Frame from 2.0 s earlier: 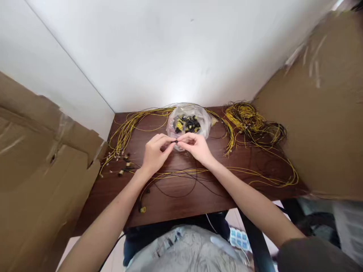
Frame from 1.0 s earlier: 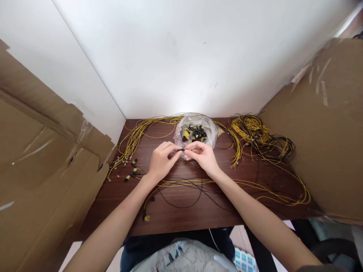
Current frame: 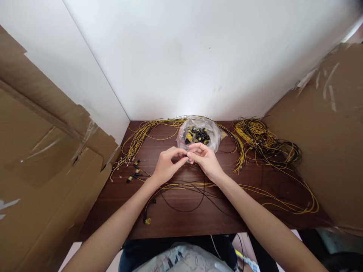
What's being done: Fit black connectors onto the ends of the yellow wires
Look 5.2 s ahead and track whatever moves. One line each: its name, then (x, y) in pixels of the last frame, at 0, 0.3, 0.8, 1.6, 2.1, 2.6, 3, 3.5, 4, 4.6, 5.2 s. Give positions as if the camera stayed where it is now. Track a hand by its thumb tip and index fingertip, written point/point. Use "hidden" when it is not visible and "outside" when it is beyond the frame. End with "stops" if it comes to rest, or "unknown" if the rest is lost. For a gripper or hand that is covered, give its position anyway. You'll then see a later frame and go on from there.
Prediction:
thin black wire: (191, 211) (190, 211) (191, 211) (190, 210) (191, 211) (191, 210) (191, 210) (191, 210) (191, 210) (202, 160) (211, 165)
small black connector: (185, 155) (185, 155) (185, 154) (185, 154) (185, 154) (186, 154) (186, 154) (186, 154) (187, 156) (210, 138) (219, 134)
left hand: (187, 158)/(189, 156) (187, 158)/(190, 156) (184, 156)/(187, 154) (186, 156)/(189, 152) (186, 156)/(188, 154) (188, 157)/(188, 154) (188, 158)/(189, 155) (187, 157)/(188, 154) (186, 157)/(192, 152) (132, 127)/(139, 133) (143, 130)/(146, 130)
right hand: (189, 155)/(190, 148) (187, 156)/(189, 151) (187, 157)/(189, 157) (188, 153)/(189, 156) (188, 155)/(189, 155) (189, 156)/(190, 153) (189, 157)/(190, 157) (189, 156)/(190, 159) (186, 159)/(183, 158) (211, 138)/(208, 139) (220, 134)/(220, 135)

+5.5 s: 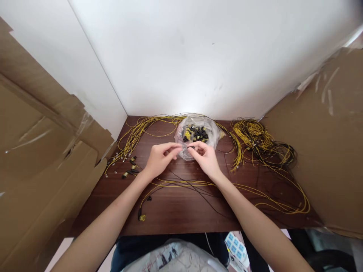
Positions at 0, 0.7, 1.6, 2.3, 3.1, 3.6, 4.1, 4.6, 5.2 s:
thin black wire: (173, 172) (171, 154) (156, 146) (155, 147) (159, 152) (172, 173) stops
small black connector: (189, 147) (204, 136) (225, 134) (224, 134) (206, 137) (189, 147) (183, 152) stops
left hand: (181, 149)/(183, 147) (156, 131)/(159, 132) (133, 128)/(129, 131) (135, 126)/(133, 130) (154, 135)/(154, 129) (167, 142)/(162, 124) (182, 154)/(187, 151) (183, 154)/(186, 152) (184, 154)/(186, 150)
right hand: (189, 150)/(187, 148) (205, 138)/(203, 137) (226, 135)/(225, 136) (225, 135)/(225, 132) (209, 140)/(206, 135) (191, 148)/(190, 144) (184, 157)/(184, 152) (185, 155)/(187, 153) (186, 152)/(188, 153)

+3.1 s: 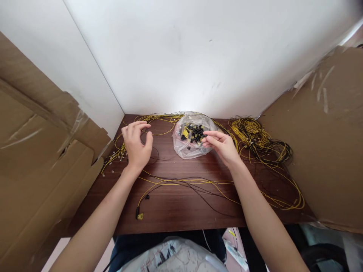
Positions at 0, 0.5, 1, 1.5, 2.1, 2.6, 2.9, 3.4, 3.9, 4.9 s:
thin black wire: (157, 151) (170, 172) stops
small black connector: (204, 135) (187, 145) (181, 150) (182, 150) (182, 151) (182, 150) (183, 151) (182, 151) (182, 150) (179, 149)
left hand: (151, 134)/(152, 128) (165, 140)/(159, 122) (179, 153)/(185, 150) (181, 153)/(184, 150) (182, 153)/(184, 149) (183, 153)/(183, 149) (183, 154)/(184, 150) (183, 153)/(184, 151) (183, 154)/(183, 149) (181, 150)/(180, 147)
right hand: (207, 138)/(204, 133) (189, 146)/(188, 143) (182, 156)/(182, 151) (183, 154)/(185, 151) (184, 151)/(185, 152) (184, 152)/(186, 153) (183, 153)/(186, 154) (185, 153)/(185, 154) (186, 148)/(185, 150) (178, 158)/(179, 159)

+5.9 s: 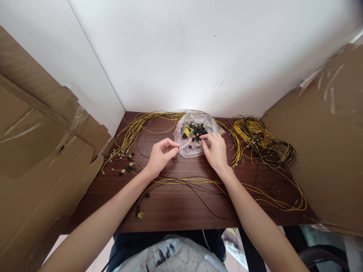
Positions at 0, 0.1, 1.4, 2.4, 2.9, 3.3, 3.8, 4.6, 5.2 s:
small yellow connector piece: hidden hidden (200, 142) (185, 147) (184, 147) stops
right hand: (204, 141)/(199, 139) (203, 140)/(199, 140) (204, 142)/(201, 142) (187, 150)/(184, 150) (187, 150)/(185, 149) (186, 151)/(183, 152) (186, 151)/(183, 152) (185, 152)/(182, 152) (169, 189)/(147, 206)

